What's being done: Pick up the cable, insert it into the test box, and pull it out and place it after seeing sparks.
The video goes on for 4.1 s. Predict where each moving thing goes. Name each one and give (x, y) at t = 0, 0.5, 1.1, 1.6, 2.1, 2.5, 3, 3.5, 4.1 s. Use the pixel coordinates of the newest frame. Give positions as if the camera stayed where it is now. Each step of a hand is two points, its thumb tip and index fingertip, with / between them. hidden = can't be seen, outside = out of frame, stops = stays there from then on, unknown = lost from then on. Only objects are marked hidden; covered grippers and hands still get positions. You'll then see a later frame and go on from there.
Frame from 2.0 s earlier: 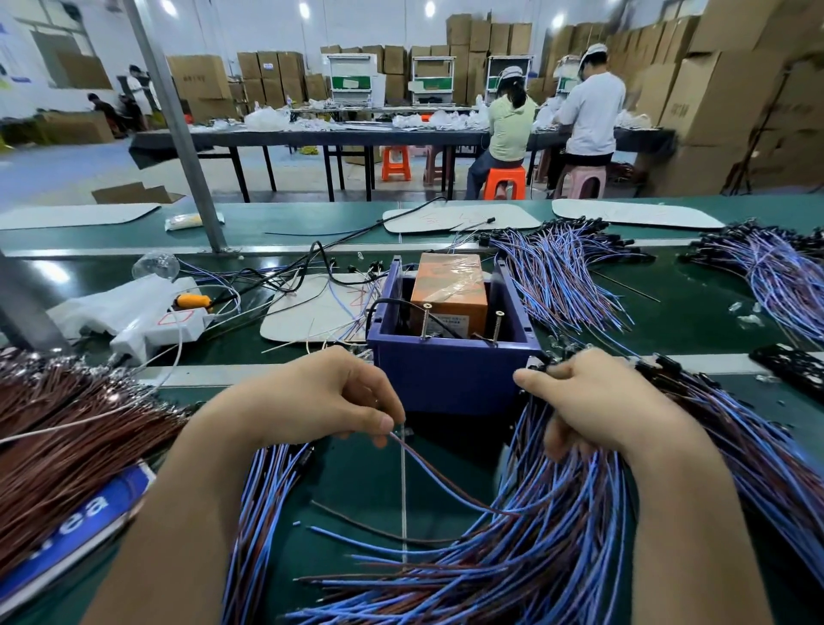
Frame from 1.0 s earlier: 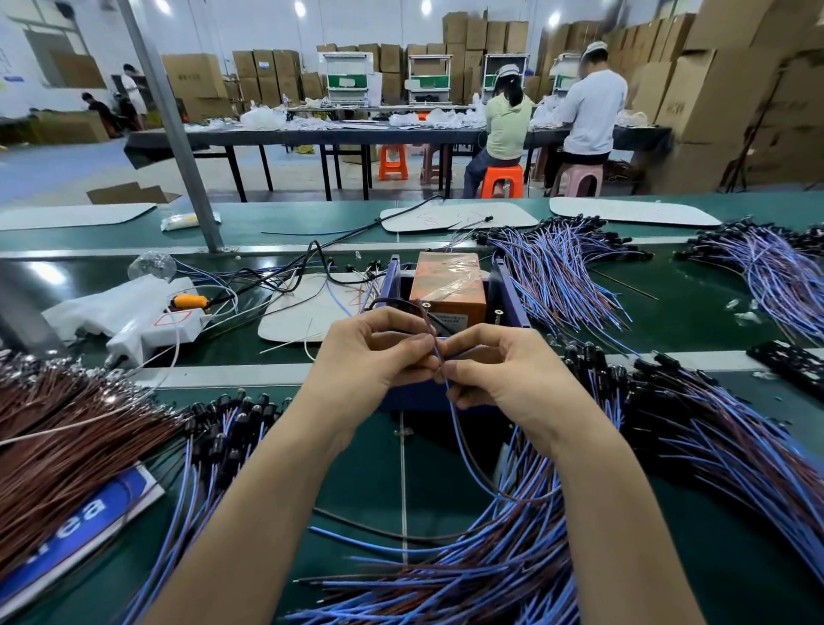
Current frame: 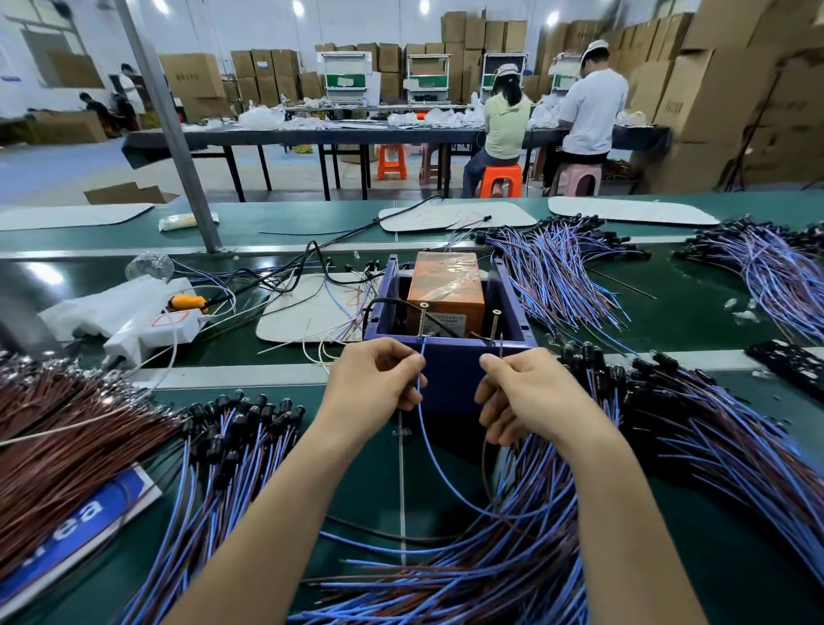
blue and brown cable with black socket: hidden hidden hidden hidden hidden (356, 468) (498, 431) (518, 438) (511, 463)
left hand: (418, 358)/(424, 369) (415, 353)/(420, 365) (415, 349)/(421, 364) (311, 364)/(326, 364) (323, 445)/(308, 416) (431, 351)/(433, 331) (381, 420)/(399, 426) (384, 405)/(397, 413) (438, 342)/(436, 338)
right hand: (483, 355)/(481, 403) (477, 358)/(473, 405) (477, 358)/(469, 406) (407, 460)/(366, 482) (383, 429)/(365, 454) (390, 373)/(387, 383) (561, 354)/(577, 393) (523, 328)/(563, 274) (452, 358)/(450, 369)

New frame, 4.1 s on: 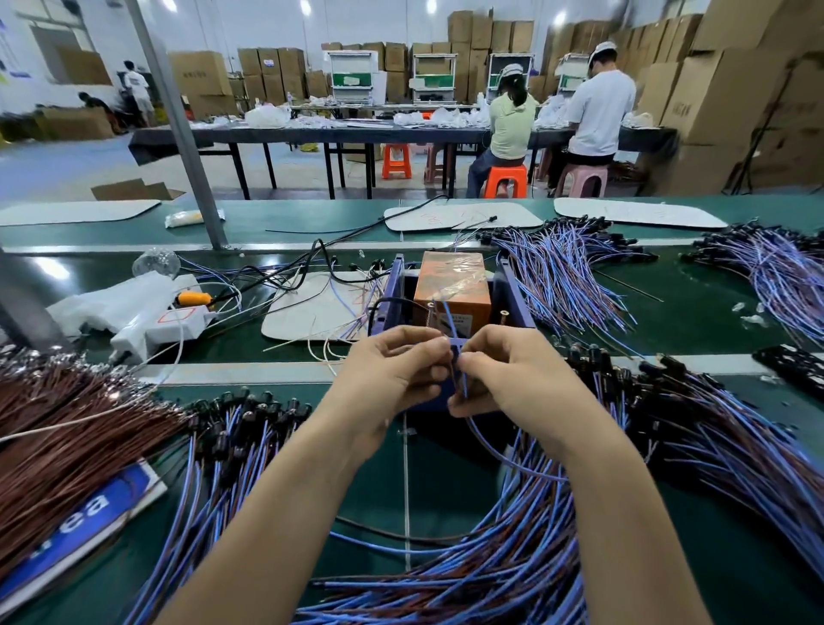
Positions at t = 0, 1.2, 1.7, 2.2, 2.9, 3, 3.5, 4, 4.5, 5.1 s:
blue and brown cable with black socket: (518, 465) (528, 496) (532, 497) (528, 496) (528, 497) (529, 497) (515, 459) (521, 390) hidden hidden
left hand: (445, 342)/(444, 338) (423, 383)/(429, 394) (423, 386)/(431, 395) (420, 381)/(428, 390) (417, 381)/(423, 391) (418, 381)/(424, 391) (471, 356)/(485, 364) (394, 330)/(406, 342) (335, 443)/(314, 442) (360, 446)/(364, 432)
right hand: (459, 359)/(456, 370) (494, 383)/(495, 398) (495, 389)/(497, 407) (495, 377)/(493, 404) (491, 371)/(490, 402) (491, 372)/(493, 403) (451, 368)/(449, 428) (619, 401)/(594, 393) (604, 422)/(571, 449) (580, 382)/(555, 394)

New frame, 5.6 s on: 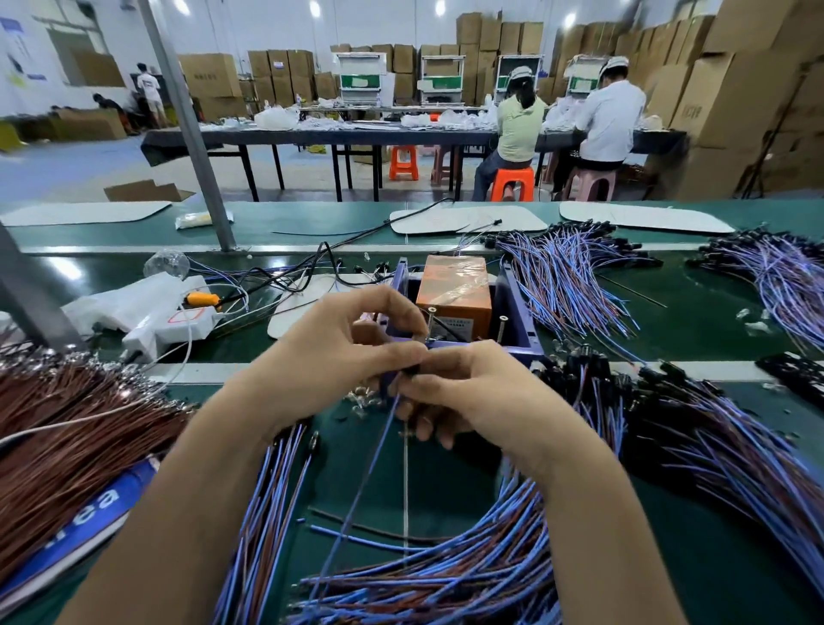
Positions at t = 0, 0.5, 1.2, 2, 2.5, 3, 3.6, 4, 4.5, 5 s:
blue and brown cable with black socket: (363, 483) (447, 437) (498, 456) (491, 443) (494, 444) (483, 453) (496, 465) (492, 476) stops
left hand: (423, 353)/(426, 335) (460, 417)/(482, 368) (384, 389)/(406, 394) (418, 346)/(423, 346) (441, 338)/(442, 312) (456, 356)/(456, 342) (446, 352)/(462, 361) (437, 351)/(453, 371) stops
right hand: (392, 386)/(387, 392) (577, 290)/(569, 299) (591, 343)/(588, 360) (464, 342)/(471, 314) (446, 350)/(447, 331) (456, 346)/(472, 342) (517, 384)/(512, 374) (500, 397)/(491, 393) (504, 391)/(498, 384) (499, 389)/(494, 382)

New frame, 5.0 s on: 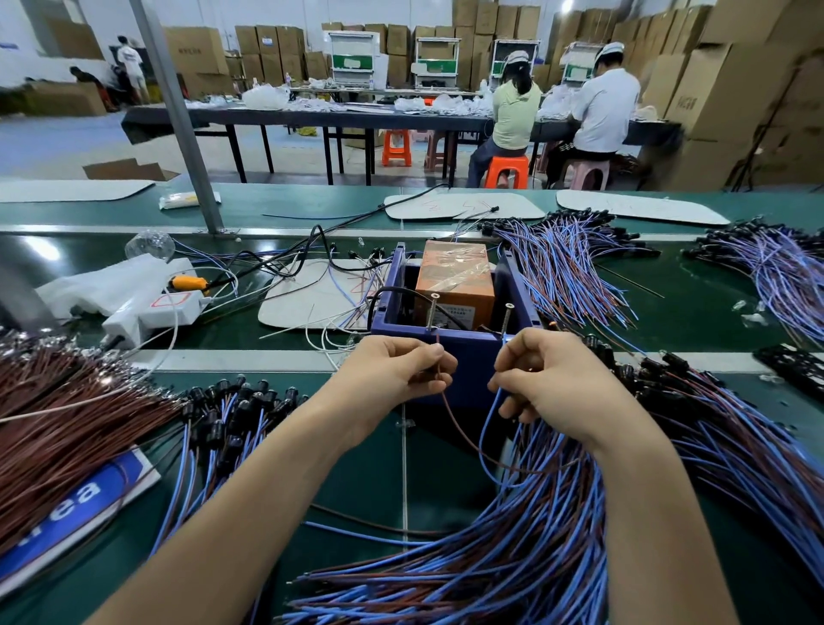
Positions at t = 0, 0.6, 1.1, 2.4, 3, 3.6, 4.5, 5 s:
blue and brown cable with black socket: (500, 474) (484, 502) stops
blue and brown cable with black socket: hidden hidden hidden (507, 393) (553, 373) (500, 424) (506, 442) (507, 442)
left hand: (440, 346)/(456, 366) (340, 383)/(362, 391) (318, 439)/(320, 412) (403, 380)/(411, 397) (409, 346)/(404, 343) (423, 326)/(426, 325) (431, 357)/(439, 369) (431, 356)/(439, 368)
right hand: (503, 380)/(499, 373) (435, 460)/(434, 479) (430, 441)/(425, 462) (556, 318)/(654, 261) (412, 353)/(401, 327) (462, 344)/(452, 359) (491, 370)/(482, 401) (496, 371)/(495, 402)

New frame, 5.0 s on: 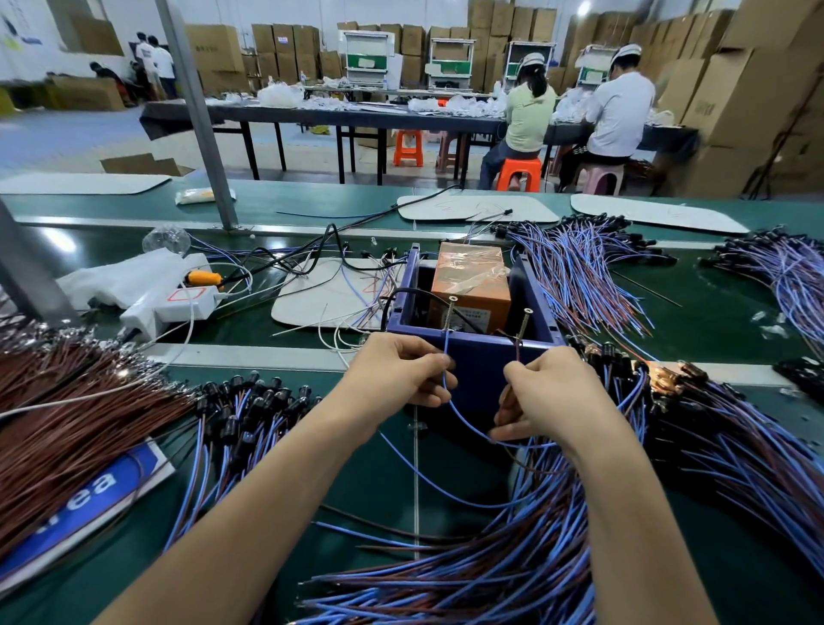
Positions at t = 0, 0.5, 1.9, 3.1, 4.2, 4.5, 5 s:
blue and brown cable with black socket: hidden hidden (364, 459) (448, 381) (540, 465) stops
left hand: (447, 359)/(455, 371) (449, 370)/(456, 384) (447, 335)/(454, 324) (436, 366)/(431, 364) (452, 350)/(468, 359) (453, 348)/(469, 354) (452, 346)/(470, 350)
right hand: (511, 377)/(509, 407) (469, 390)/(469, 424) (420, 350)/(428, 372) (445, 370)/(424, 341) (519, 362)/(514, 379) (513, 364)/(505, 385) (512, 368)/(504, 389)

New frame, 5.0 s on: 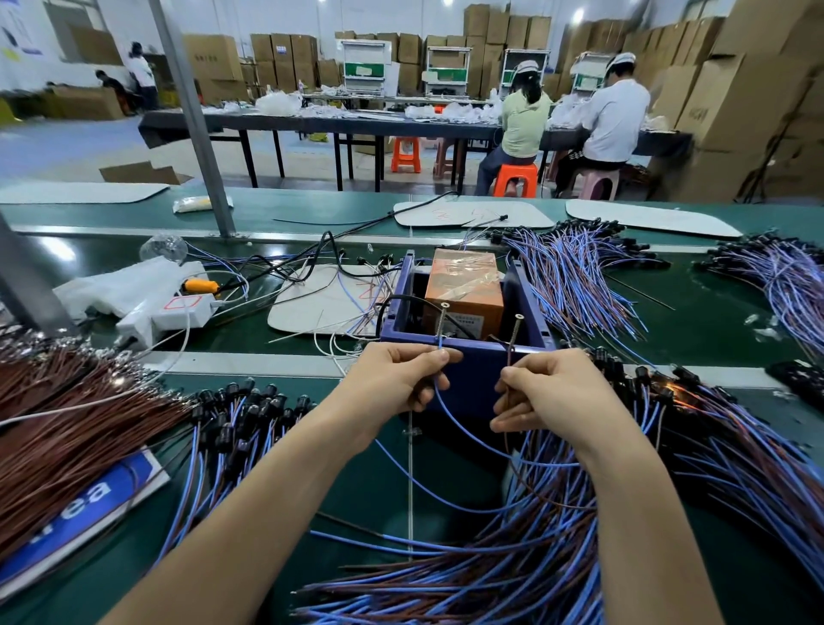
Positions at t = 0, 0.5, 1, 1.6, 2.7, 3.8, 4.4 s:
blue and brown cable with black socket: (533, 466) (511, 468) hidden hidden hidden hidden hidden
blue and brown cable with black socket: hidden hidden hidden (388, 470) (479, 411) (524, 471) (528, 473)
left hand: (444, 352)/(463, 356) (439, 375)/(463, 380) (324, 412)/(319, 399) (453, 356)/(456, 314) (409, 355)/(412, 353) (445, 372)/(457, 387) (446, 372)/(456, 388)
right hand: (505, 373)/(496, 395) (449, 418)/(447, 460) (417, 443)/(410, 480) (442, 330)/(432, 335) (419, 363)/(417, 349) (525, 379)/(514, 379) (521, 378)/(509, 386)

